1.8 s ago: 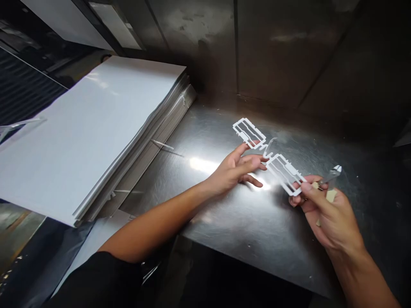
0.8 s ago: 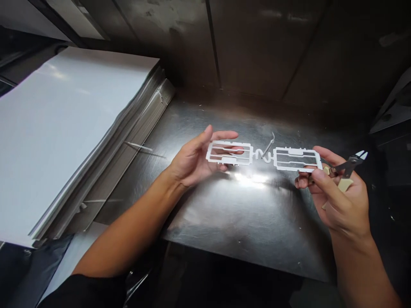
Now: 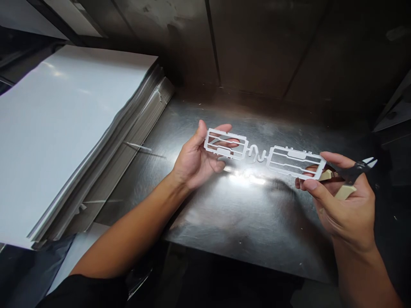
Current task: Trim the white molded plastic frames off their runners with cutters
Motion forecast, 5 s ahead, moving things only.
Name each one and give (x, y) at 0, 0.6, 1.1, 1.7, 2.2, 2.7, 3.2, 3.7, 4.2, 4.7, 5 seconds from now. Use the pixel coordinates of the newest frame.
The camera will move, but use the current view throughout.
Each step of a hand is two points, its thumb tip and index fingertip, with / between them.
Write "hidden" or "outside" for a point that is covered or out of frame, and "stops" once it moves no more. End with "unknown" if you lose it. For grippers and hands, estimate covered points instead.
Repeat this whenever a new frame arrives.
white plastic frame: (226, 145) (225, 146) (240, 148) (244, 149) (244, 165) (235, 151) (245, 170) (248, 171) (249, 174) stops
white plastic frame: (296, 163) (297, 161) (299, 159) (311, 154) (301, 144) (289, 131) (311, 162) (312, 164) (312, 166) stops
white wavy plastic runner: (257, 154) (259, 151) (271, 153) (275, 152) (276, 165) (262, 141) (276, 165) (279, 166) (280, 169) stops
cutters with cream handles: (352, 174) (351, 171) (336, 168) (345, 171) (352, 173) (359, 174) (276, 182) stops
left hand: (202, 115)/(230, 126) (205, 115)/(234, 131) (216, 123)/(242, 139) (223, 128)/(246, 148) (232, 168)/(248, 158) (243, 148)/(241, 144) (252, 170)/(254, 163) (254, 170)/(256, 163) (256, 172)/(257, 167) stops
right hand: (303, 178)/(322, 155) (310, 173)/(322, 152) (305, 168)/(311, 152) (310, 166)/(336, 143) unknown

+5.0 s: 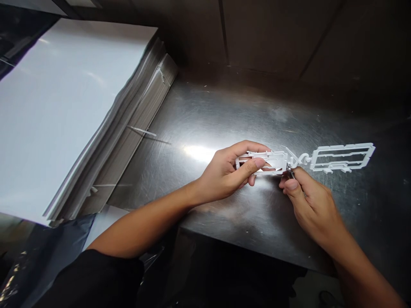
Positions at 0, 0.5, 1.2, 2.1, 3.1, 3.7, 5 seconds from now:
white plastic frame: (261, 163) (263, 163) (224, 202) (216, 198) (223, 209) (227, 211) (225, 207)
white plastic frame: (342, 157) (342, 157) (278, 154) (267, 155) (258, 154) (264, 161) (261, 150)
white wavy plastic runner: (299, 159) (299, 160) (251, 182) (287, 177) (299, 150) (303, 158) (308, 154)
cutters with cream handles: (289, 174) (293, 176) (256, 194) (325, 184) (292, 173) (293, 173) (300, 168)
left hand: (270, 161)/(270, 155) (272, 162)/(269, 156) (277, 159)/(257, 171) (267, 153)/(271, 175) (271, 151)/(250, 157) (273, 162)/(252, 165) (267, 143)/(252, 146)
right hand: (284, 178)/(285, 190) (283, 179)/(288, 188) (248, 207)/(262, 204) (291, 177)/(294, 172) (290, 179)/(291, 155) (291, 176)/(297, 147) (297, 171)/(310, 145)

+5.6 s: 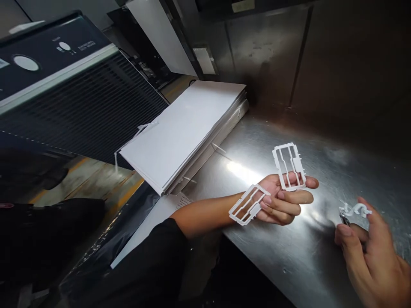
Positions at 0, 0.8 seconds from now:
cutters with cream handles: (347, 224) (337, 236)
left hand: (301, 178)/(307, 186) (299, 182)/(320, 192)
right hand: (340, 224)/(357, 201) (319, 235)/(328, 208)

